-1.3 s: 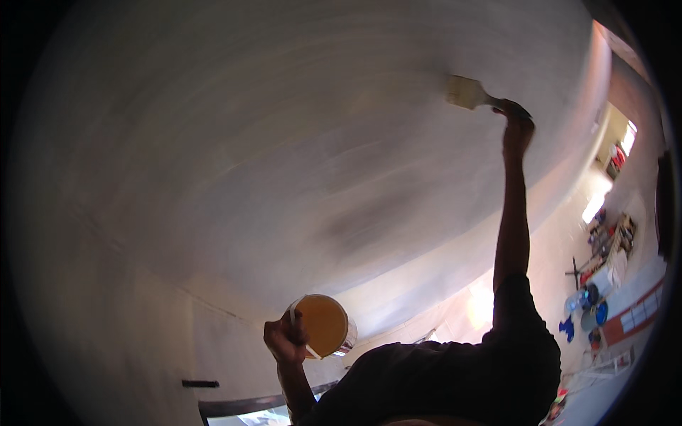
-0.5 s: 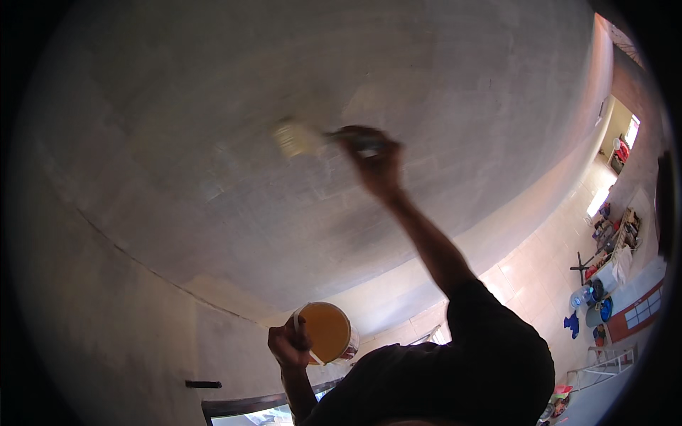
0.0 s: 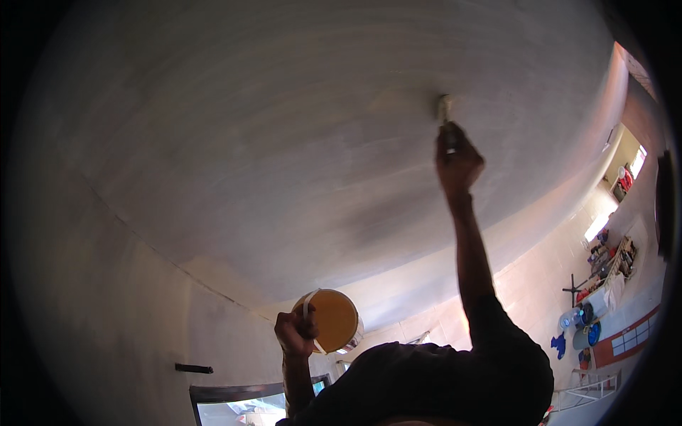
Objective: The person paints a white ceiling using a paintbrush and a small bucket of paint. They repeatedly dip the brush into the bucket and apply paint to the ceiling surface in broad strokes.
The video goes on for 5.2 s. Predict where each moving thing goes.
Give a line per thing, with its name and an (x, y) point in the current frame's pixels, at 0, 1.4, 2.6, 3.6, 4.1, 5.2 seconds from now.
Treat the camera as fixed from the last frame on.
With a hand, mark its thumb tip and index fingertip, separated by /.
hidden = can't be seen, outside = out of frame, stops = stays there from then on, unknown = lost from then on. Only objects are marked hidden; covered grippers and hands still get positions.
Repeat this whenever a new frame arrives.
wide paintbrush: (445, 119) (435, 82) (409, 99) (490, 103) (344, 297) (342, 309)
left hand: (286, 311)/(311, 307) (286, 312)/(309, 304) (292, 315)/(314, 307) (285, 312)/(307, 304) (293, 311)/(317, 304) (303, 309)/(328, 302)
right hand: (444, 131)/(450, 124) (464, 93)/(457, 91) (441, 106)/(435, 101) (515, 116)/(508, 114) (354, 287)/(355, 287) (348, 313)/(342, 306)

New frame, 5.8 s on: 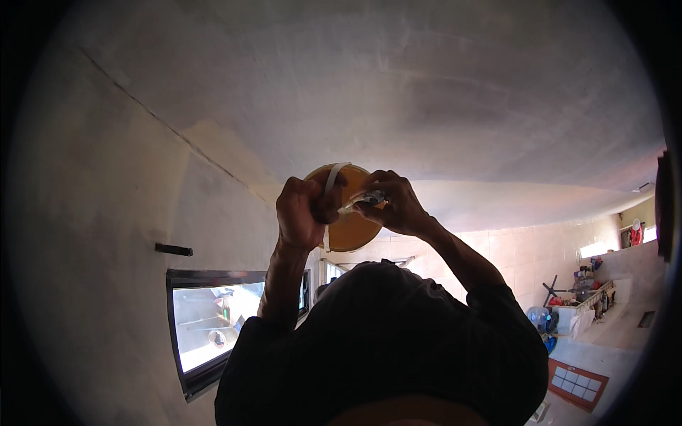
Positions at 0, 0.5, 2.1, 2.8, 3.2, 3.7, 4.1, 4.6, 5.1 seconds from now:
small paint bucket: (343, 208) (347, 210) (352, 213) (355, 207) (355, 208) (358, 205) (357, 208) (353, 211) (352, 213)
wide paintbrush: (358, 200) (360, 195) (364, 204) (373, 197) (369, 195) (365, 205) (371, 192) (369, 188) (362, 205)
right hand: (360, 209)/(358, 196) (354, 207)/(356, 196) (356, 215)/(363, 203) (372, 206)/(373, 190) (366, 206)/(367, 191) (360, 219)/(360, 206) (370, 201)/(372, 190) (367, 197)/(370, 183) (360, 214)/(359, 202)

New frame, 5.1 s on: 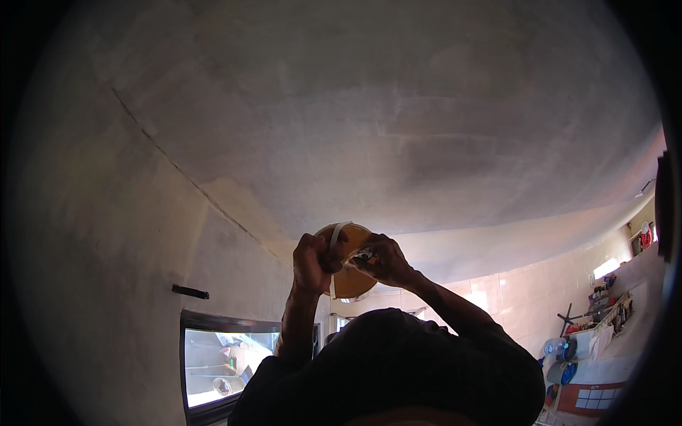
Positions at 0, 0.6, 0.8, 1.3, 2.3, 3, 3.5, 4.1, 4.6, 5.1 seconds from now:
small paint bucket: (345, 261) (332, 260) (314, 267) (309, 275) (321, 277) (324, 271) stops
wide paintbrush: (356, 257) (393, 215) (350, 146) (409, 101) (338, 108) (411, 110) (338, 124) (470, 128) (270, 138) (473, 112)
left hand: (317, 236)/(344, 237) (278, 239)/(311, 232) (272, 249)/(301, 241) (259, 255)/(285, 250) (273, 259)/(299, 256) (283, 254)/(309, 251) (279, 257)/(305, 255) (283, 253)/(309, 250) (281, 256)/(307, 253) (275, 257)/(302, 251)
right hand: (354, 263)/(354, 254) (419, 212)/(415, 210) (376, 156)/(376, 146) (432, 120)/(436, 112) (356, 118)/(360, 109) (435, 132)/(439, 120) (358, 137)/(362, 127) (462, 146)/(471, 138) (276, 157)/(280, 145) (492, 127)/(493, 122)

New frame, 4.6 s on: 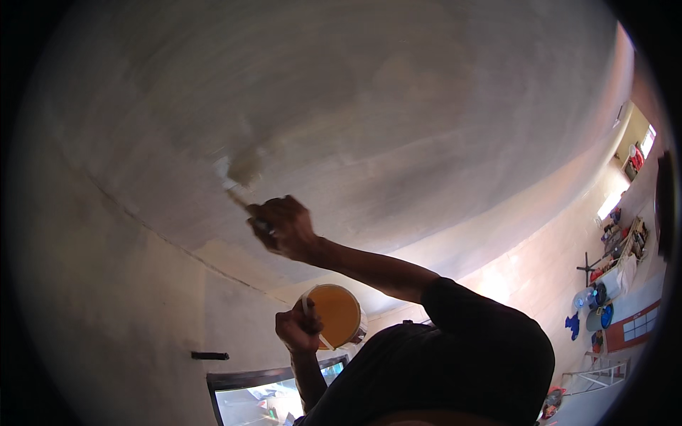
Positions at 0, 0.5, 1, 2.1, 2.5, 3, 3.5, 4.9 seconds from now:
wide paintbrush: (243, 204) (432, 118) (468, 166) (343, 301) (346, 298) (343, 305) (346, 296) (344, 302)
left hand: (286, 309)/(310, 300) (281, 312)/(305, 299) (281, 307)/(308, 301) (302, 302)/(327, 298) (302, 302)/(328, 297) (296, 301)/(325, 292) (299, 304)/(325, 301) (290, 295)/(322, 292)
right hand: (254, 221)/(254, 209) (454, 127)/(454, 121) (498, 172)/(491, 172) (343, 304)/(348, 301) (349, 302)/(346, 293) (342, 314)/(341, 305) (348, 301)/(345, 292) (341, 310)/(340, 298)

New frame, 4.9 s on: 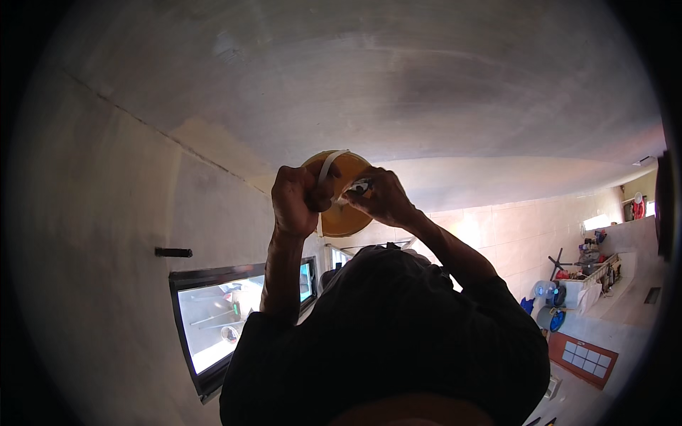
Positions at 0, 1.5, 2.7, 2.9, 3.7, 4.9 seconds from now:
wide paintbrush: (353, 191) (351, 183) (351, 187) (354, 175) (351, 181) (356, 187)
right hand: (347, 200)/(349, 186) (353, 188)/(353, 177) (348, 195)/(348, 185) (354, 184)/(356, 171) (352, 192)/(351, 178) (355, 196)/(355, 183)

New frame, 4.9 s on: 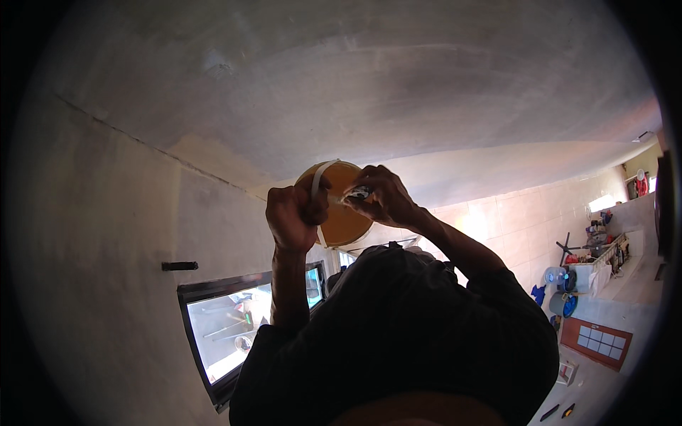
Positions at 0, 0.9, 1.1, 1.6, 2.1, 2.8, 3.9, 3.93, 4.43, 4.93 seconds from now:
small paint bucket: (335, 203) (329, 200) (322, 205) (312, 219) (311, 210) (316, 222) (311, 222) (310, 221) (307, 217) (304, 221)
wide paintbrush: (352, 195) (387, 165) (364, 97) (323, 57) (500, 77) (371, 53) (311, 65) (337, 59) (476, 63) (250, 83)
left hand: (285, 187)/(327, 181) (266, 185)/(307, 176) (268, 197)/(306, 182) (256, 207)/(288, 195) (262, 208)/(291, 198) (256, 216)/(285, 204) (258, 218)/(287, 198) (258, 217)/(287, 198) (259, 215)/(287, 203) (263, 217)/(291, 204)
right hand: (351, 204)/(349, 191) (416, 162)/(413, 158) (395, 107)/(392, 97) (349, 69)/(352, 58) (516, 101)/(517, 93) (391, 71)/(396, 59) (332, 76)/(333, 65) (354, 73)/(356, 62) (499, 89)/(500, 81) (271, 90)/(272, 79)

